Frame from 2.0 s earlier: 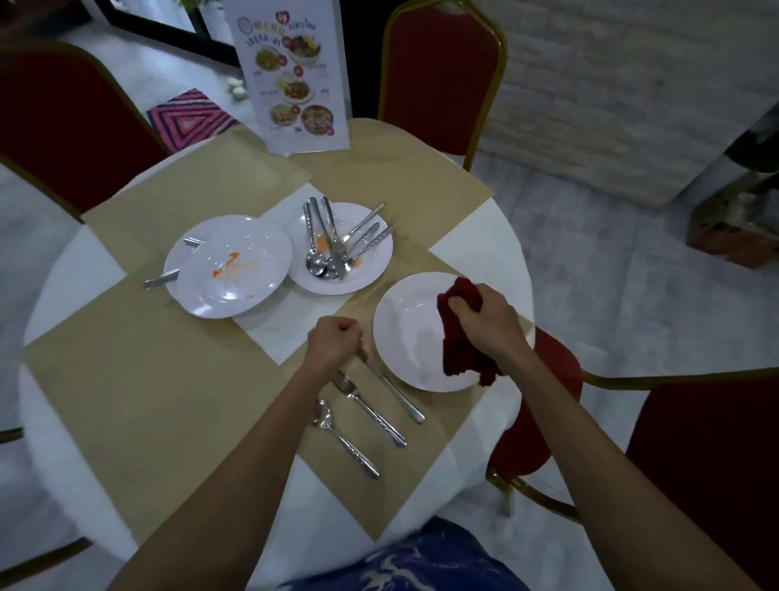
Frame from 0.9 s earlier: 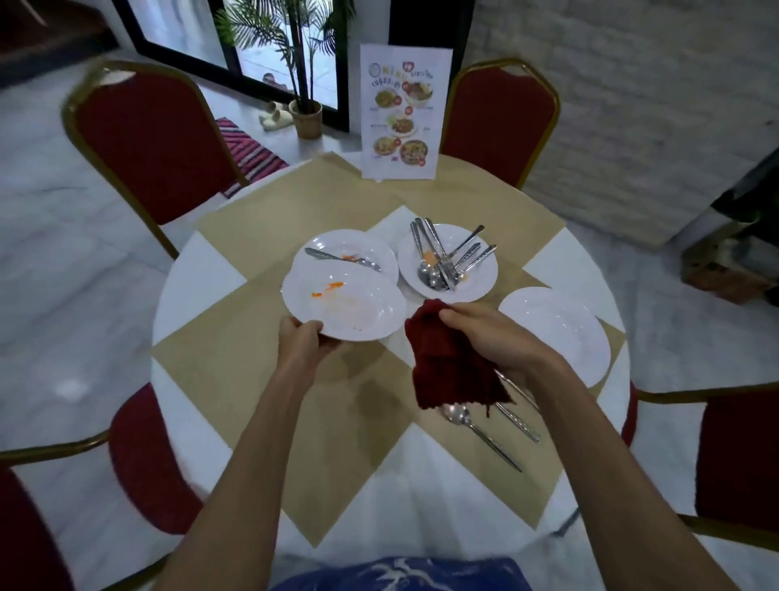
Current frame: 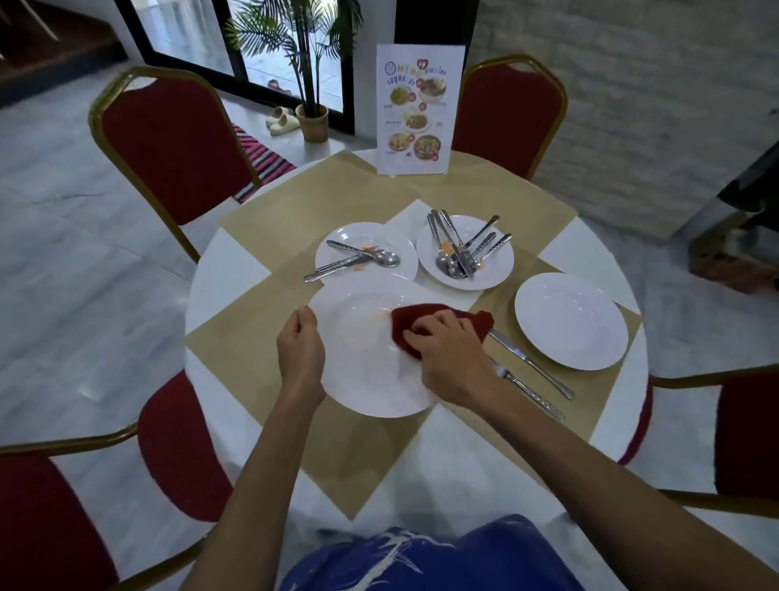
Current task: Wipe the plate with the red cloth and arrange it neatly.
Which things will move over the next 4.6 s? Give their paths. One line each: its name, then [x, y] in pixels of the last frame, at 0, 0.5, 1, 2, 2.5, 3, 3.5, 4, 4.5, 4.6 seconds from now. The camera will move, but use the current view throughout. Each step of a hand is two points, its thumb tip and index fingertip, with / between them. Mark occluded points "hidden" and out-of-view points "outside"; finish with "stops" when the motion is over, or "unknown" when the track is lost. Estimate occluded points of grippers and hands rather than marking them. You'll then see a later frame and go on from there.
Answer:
red cloth: [436, 324] [380, 375] [407, 361] [471, 316] [465, 355] [474, 349] [460, 341] [479, 366] [450, 378] [433, 399]
white plate: [376, 344] [398, 348] [405, 343] [439, 365] [418, 362] [398, 340] [391, 340] [407, 337] [396, 341] [385, 351]
left hand: [305, 312]/[320, 331] [326, 303]/[338, 326] [332, 291]/[343, 318] [383, 294]/[384, 326] [374, 280]/[374, 314] [343, 304]/[341, 297] [336, 273]/[351, 288] [352, 333]/[354, 328] [317, 318]/[330, 329] [308, 359]/[327, 360]
right hand: [425, 355]/[404, 335] [385, 406]/[386, 391] [409, 383]/[391, 357] [482, 341]/[474, 303] [458, 342]/[477, 336] [453, 338]/[453, 313] [441, 326]/[453, 319] [464, 342]/[462, 340] [445, 357]/[452, 356] [431, 373]/[440, 376]

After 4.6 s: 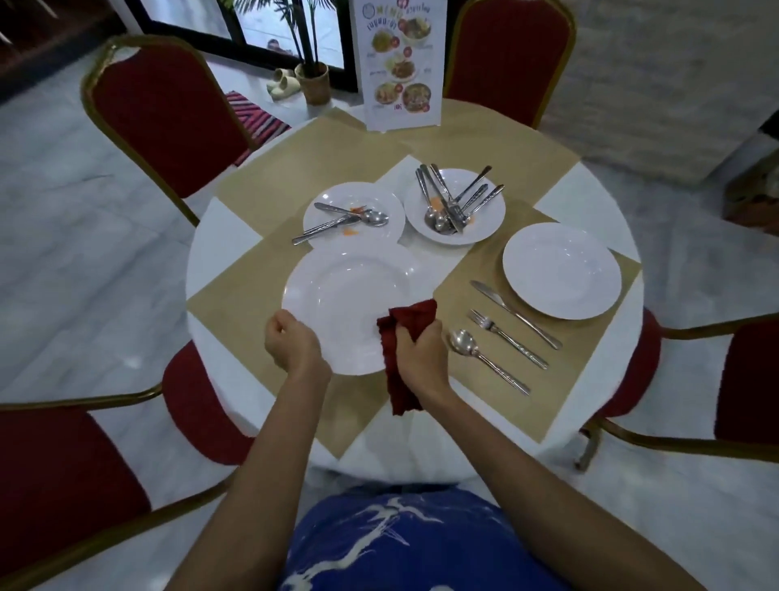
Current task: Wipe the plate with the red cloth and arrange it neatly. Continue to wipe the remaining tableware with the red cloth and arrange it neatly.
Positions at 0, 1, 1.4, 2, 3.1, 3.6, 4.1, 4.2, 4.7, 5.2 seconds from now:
red cloth: [403, 350] [419, 389] [374, 339] [366, 346] [377, 283] [446, 285] [366, 296] [386, 287] [397, 270] [356, 288]
white plate: [355, 306] [349, 357] stops
silver table knife: [325, 228] [325, 228] [325, 228] [318, 222] [331, 308] [363, 307] [339, 306] [341, 306] [338, 300] [357, 289]
left hand: [281, 316]/[300, 317] [290, 368]/[287, 373] [284, 302]/[284, 300] [302, 241]/[296, 252] [325, 317]/[325, 330] [320, 333]/[316, 353] [333, 341]/[317, 336] [332, 343]/[312, 337] [322, 334]/[300, 332] [312, 248]/[330, 261]
right hand: [400, 325]/[411, 328] [410, 365]/[415, 369] [370, 304]/[378, 306] [380, 308]/[374, 315] [384, 255]/[377, 262] [461, 267]/[455, 262] [381, 268]/[371, 270] [401, 260]/[391, 264] [414, 241]/[406, 244] [355, 254]/[346, 279]

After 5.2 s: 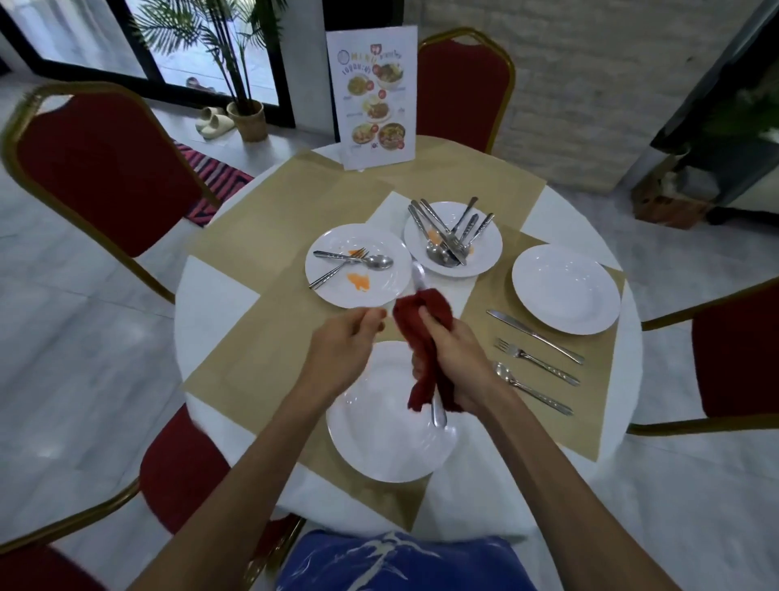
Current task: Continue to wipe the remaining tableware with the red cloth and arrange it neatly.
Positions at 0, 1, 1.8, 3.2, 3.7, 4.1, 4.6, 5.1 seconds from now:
red cloth: [425, 344] [378, 411] [397, 400] [414, 365] [453, 378] [426, 350] [439, 337] [431, 346]
silver table knife: [428, 345] [302, 370] [328, 369] [325, 380] stops
silver fork: [336, 269] [336, 269] [336, 269] [338, 280] [345, 285] [390, 322] [436, 349] [442, 333]
left hand: [374, 309]/[389, 318] [309, 371]/[309, 380] [322, 374]/[325, 377] [325, 280]/[315, 279] [342, 298]/[329, 300] [391, 334]/[390, 344] [436, 352]/[438, 372] [441, 353]/[452, 366]
right hand: [418, 308]/[411, 335] [360, 377]/[351, 385] [385, 362]/[377, 373] [422, 315]/[401, 334] [469, 333]/[437, 350] [441, 316]/[412, 333] [447, 309]/[435, 314] [432, 319]/[417, 332]

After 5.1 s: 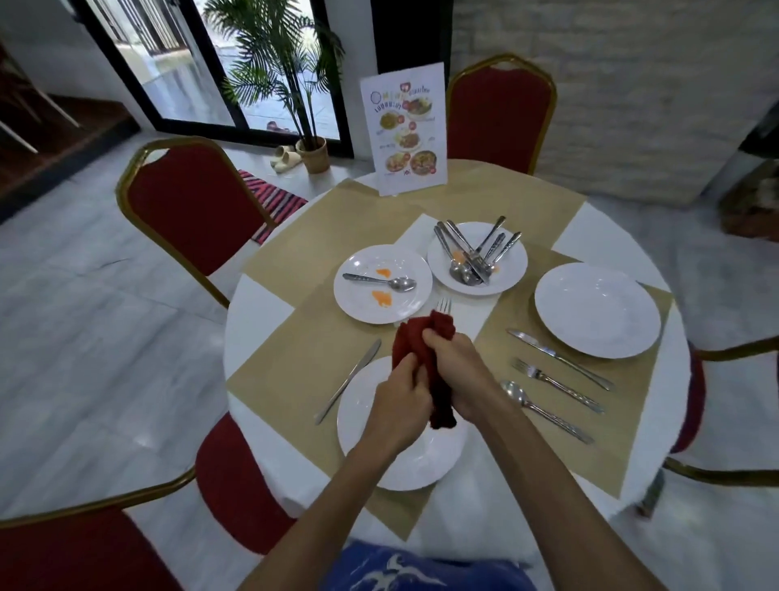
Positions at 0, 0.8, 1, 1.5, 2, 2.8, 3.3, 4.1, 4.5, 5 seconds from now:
red cloth: [422, 359] [439, 400] [443, 424] [412, 440] [355, 390] [369, 388] [366, 380] [373, 377] [373, 363] [426, 385]
silver fork: [435, 347] [452, 422] [436, 401] [380, 385] [329, 334] [316, 364] [319, 362] [322, 364] [320, 373] [320, 373]
left hand: [426, 365]/[436, 379] [410, 351]/[424, 348] [407, 360]/[419, 359] [349, 343]/[357, 354] [332, 334]/[334, 339] [314, 369]/[319, 365] [310, 365]/[321, 361] [315, 369]/[322, 361] [343, 295]/[348, 293] [359, 282]/[358, 278]
right hand: [424, 334]/[410, 345] [437, 353]/[421, 369] [429, 373]/[412, 380] [396, 398]/[385, 392] [346, 351]/[339, 349] [361, 353]/[354, 363] [361, 344]/[353, 347] [372, 342]/[363, 347] [382, 339]/[375, 346] [453, 348]/[428, 360]

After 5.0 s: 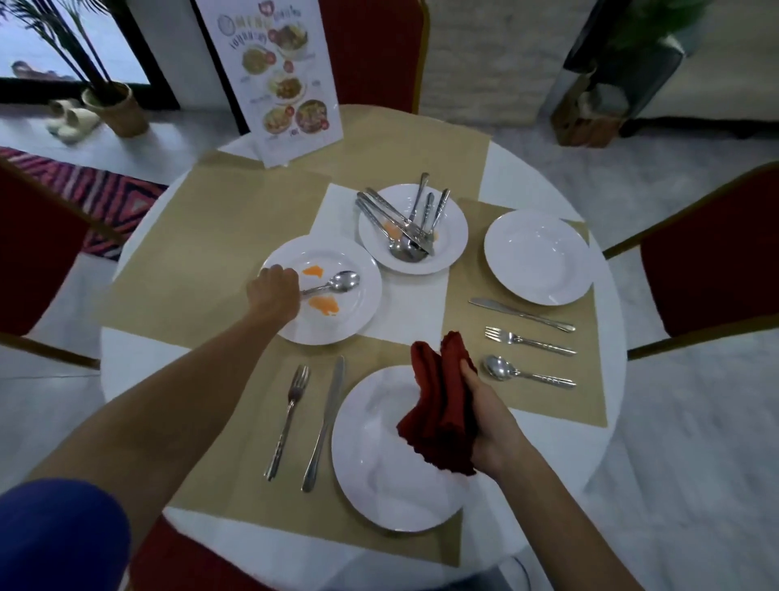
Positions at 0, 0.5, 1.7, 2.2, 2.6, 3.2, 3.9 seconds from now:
red cloth: [441, 406] [439, 356] [444, 363] [433, 420] [420, 454] [395, 458] [349, 435]
silver spoon: [323, 286] [391, 337] [470, 419] [431, 415] [385, 415] [331, 409] [234, 419]
left hand: [290, 293]/[286, 288] [391, 365]/[396, 377] [478, 427]/[480, 444] [389, 373]/[398, 394] [348, 386]/[355, 421] [300, 387]/[317, 400] [238, 425]/[232, 419]
right hand: [459, 356]/[426, 373] [468, 318]/[433, 329] [441, 352]/[434, 343] [418, 391]/[406, 417] [399, 437]/[385, 426] [373, 441]/[359, 435] [330, 420]/[325, 422]

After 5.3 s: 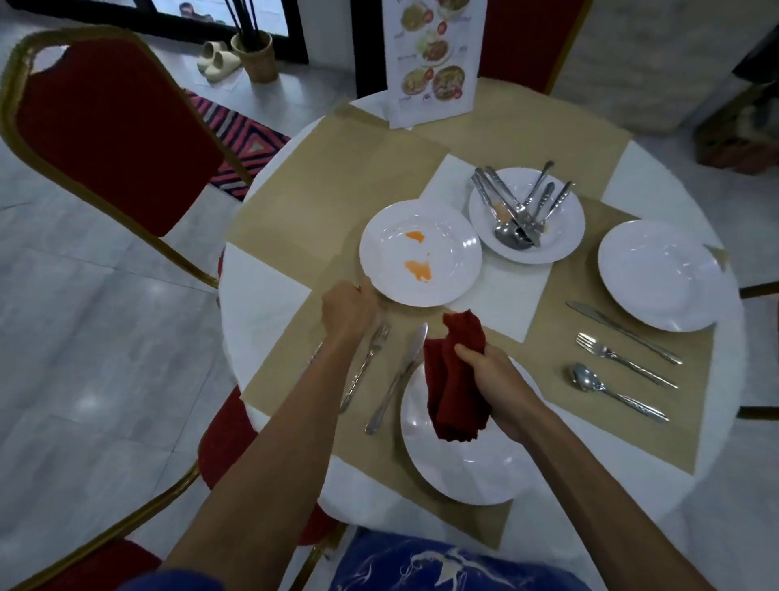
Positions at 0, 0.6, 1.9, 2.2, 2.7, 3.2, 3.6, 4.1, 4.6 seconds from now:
red cloth: [456, 378] [557, 372] [576, 377] [542, 407] [523, 393] [544, 390] [563, 383] [602, 398] [564, 396]
white plate: [420, 252] [418, 260] [512, 364] [529, 370] [541, 390] [556, 389] [565, 376] [592, 385] [579, 392]
left hand: [364, 282]/[362, 309] [380, 275]/[376, 274] [441, 317]/[456, 339] [459, 318]/[473, 340] [464, 328]/[489, 356] [478, 332]/[505, 357] [488, 319]/[508, 341] [515, 327]/[525, 330] [502, 332]/[523, 347]
right hand: [457, 342]/[446, 342] [574, 334]/[573, 340] [556, 400]/[528, 357] [512, 432]/[480, 384] [508, 410]/[488, 352] [505, 427]/[500, 362] [527, 415]/[507, 354] [548, 398]/[542, 383] [539, 406]/[527, 390]

